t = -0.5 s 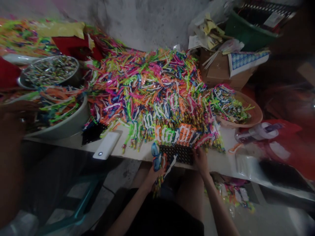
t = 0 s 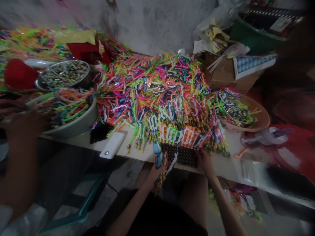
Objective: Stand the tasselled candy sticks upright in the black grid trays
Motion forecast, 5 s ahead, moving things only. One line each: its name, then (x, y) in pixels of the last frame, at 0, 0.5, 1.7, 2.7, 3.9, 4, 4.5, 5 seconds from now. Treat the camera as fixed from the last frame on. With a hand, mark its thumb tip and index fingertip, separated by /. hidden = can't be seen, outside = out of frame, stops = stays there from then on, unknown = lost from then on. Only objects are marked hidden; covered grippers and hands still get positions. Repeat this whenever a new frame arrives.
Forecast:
bunch of tasselled candy sticks: (160, 165) (161, 164) (156, 166) (136, 164) (134, 164) (134, 163) (143, 162) (144, 162)
white-tasselled candy stick: hidden hidden (167, 162) (165, 140) (161, 140) (161, 140) hidden hidden
left hand: (167, 166)/(166, 163) (167, 165)/(166, 161) (160, 163)/(160, 161) (142, 160)/(143, 158) unknown
right hand: (196, 151)/(195, 149) (196, 159)/(195, 153) (162, 181)/(163, 179) (161, 146)/(162, 147) (160, 146)/(159, 146) (160, 147)/(160, 146) (154, 180)/(152, 180) (155, 179)/(154, 177)

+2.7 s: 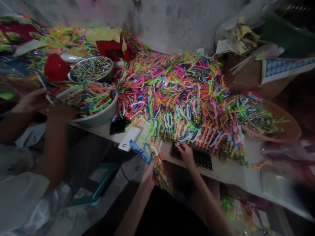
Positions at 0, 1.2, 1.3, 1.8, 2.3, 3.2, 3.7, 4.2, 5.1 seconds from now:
bunch of tasselled candy sticks: (154, 159) (152, 158) (152, 158) (160, 158) (162, 159) (155, 159) (154, 158) (159, 156) (165, 164)
orange-and-white tasselled candy stick: hidden hidden hidden hidden (170, 162) (183, 143) (180, 139) hidden hidden
right hand: (177, 145)/(177, 146) (175, 145)/(174, 145) (175, 146)/(174, 145) (171, 178)/(168, 177) (171, 177)/(170, 174) (179, 147)/(178, 148) (178, 145)/(176, 145) (168, 175)/(165, 178) (189, 170)/(185, 169)

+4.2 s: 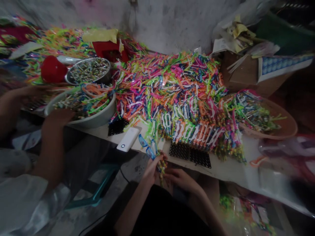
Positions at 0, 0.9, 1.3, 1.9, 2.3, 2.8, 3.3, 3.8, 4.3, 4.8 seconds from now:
bunch of tasselled candy sticks: (157, 156) (163, 164) (168, 171) (156, 159) (157, 154) (157, 155) (162, 154) (161, 156) (165, 158) (165, 159)
orange-tasselled candy stick: hidden (180, 165) (195, 146) (187, 141) (182, 140) (182, 139) (181, 141) hidden hidden hidden
left hand: (164, 155)/(163, 153) (176, 171)/(177, 160) (175, 178)/(179, 165) (162, 154)/(163, 150) (164, 151)/(165, 149) (166, 153)/(167, 151) (170, 153)/(169, 149) (170, 154)/(170, 152) (176, 161)/(176, 156) (175, 161)/(174, 155)
right hand: (166, 174)/(164, 177) (187, 169)/(183, 168) (202, 151)/(200, 148) (182, 146)/(183, 146) (180, 146)/(180, 145) (180, 146)/(179, 146) (180, 146)/(179, 145) (182, 150)/(181, 148) (185, 152)/(185, 153) (184, 148)/(184, 150)

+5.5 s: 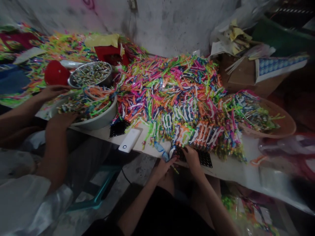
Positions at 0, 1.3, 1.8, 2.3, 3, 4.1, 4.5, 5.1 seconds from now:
blue-tasselled candy stick: hidden (194, 144) (191, 142) (187, 143) (188, 143) hidden hidden hidden
navy-and-white tasselled candy stick: hidden (169, 152) (170, 150) (169, 150) (169, 149) (198, 148) (193, 146) (191, 145)
left hand: (176, 158)/(176, 154) (177, 153)/(172, 149) (173, 152)/(173, 151) (173, 151)/(172, 152) (173, 148)/(173, 150) (183, 166)/(187, 166) stops
right hand: (183, 148)/(181, 149) (191, 152)/(191, 152) (186, 147)/(188, 152) (185, 151)/(183, 150) (185, 154)/(186, 153) (190, 153)/(189, 152) (188, 153)/(188, 151) (188, 151)/(187, 150)

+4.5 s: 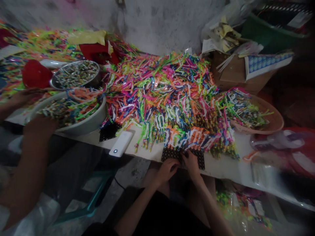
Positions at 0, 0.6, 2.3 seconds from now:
right hand: (182, 153)/(182, 152) (182, 152)/(181, 150) (218, 160)/(218, 154)

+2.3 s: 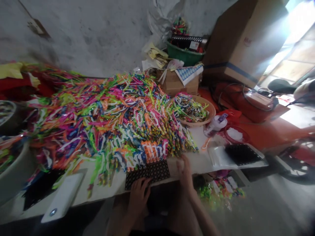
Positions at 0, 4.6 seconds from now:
right hand: (179, 162)/(179, 155) (190, 140)/(190, 134)

